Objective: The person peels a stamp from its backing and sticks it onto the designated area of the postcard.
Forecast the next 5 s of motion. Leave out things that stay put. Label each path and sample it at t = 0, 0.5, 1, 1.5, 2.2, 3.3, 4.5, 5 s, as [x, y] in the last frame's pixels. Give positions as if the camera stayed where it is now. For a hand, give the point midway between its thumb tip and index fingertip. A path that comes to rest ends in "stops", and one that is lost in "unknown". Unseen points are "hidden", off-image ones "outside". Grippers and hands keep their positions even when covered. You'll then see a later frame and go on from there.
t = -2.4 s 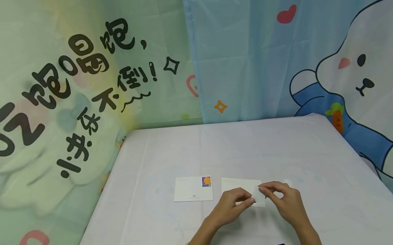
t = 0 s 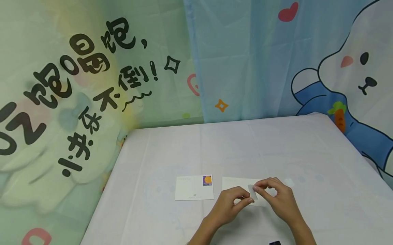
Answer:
dark purple postage stamp: [252, 193] [252, 195] [253, 200] [253, 201] [252, 201] [247, 194] stops
right hand: [260, 184] [256, 189] [255, 193] [255, 194] [254, 194] [255, 191] [257, 189] [262, 182]

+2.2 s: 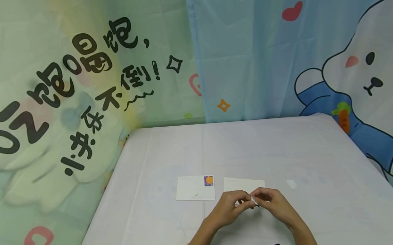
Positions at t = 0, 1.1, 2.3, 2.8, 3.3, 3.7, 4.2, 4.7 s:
dark purple postage stamp: [254, 202] [249, 195] [250, 196] [252, 196] stops
white stamp backing paper: [254, 201] [251, 196] [252, 196] [254, 189] [274, 184] [297, 187] [304, 198] [306, 199]
right hand: [256, 195] [258, 192] [259, 190] [265, 183] [282, 177] [306, 180] [316, 193] [319, 197]

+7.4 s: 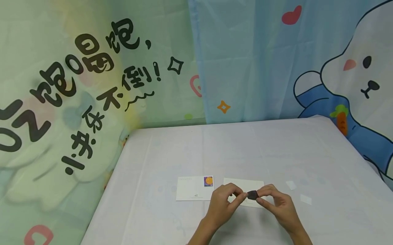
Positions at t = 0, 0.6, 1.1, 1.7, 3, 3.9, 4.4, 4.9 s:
dark purple postage stamp: [252, 195] [249, 197] [251, 195] [259, 185] stops
left hand: [251, 192] [249, 188] [250, 186] [258, 179] stops
right hand: [262, 195] [259, 198] [261, 196] [270, 187] [269, 190] stops

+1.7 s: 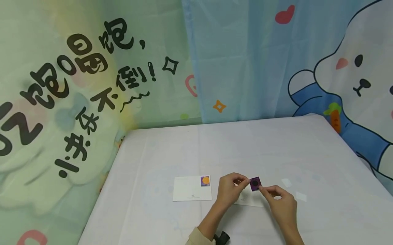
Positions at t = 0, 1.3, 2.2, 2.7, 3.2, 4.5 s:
left hand: [254, 178] [255, 181] [255, 180] [255, 180] [254, 179] [235, 176]

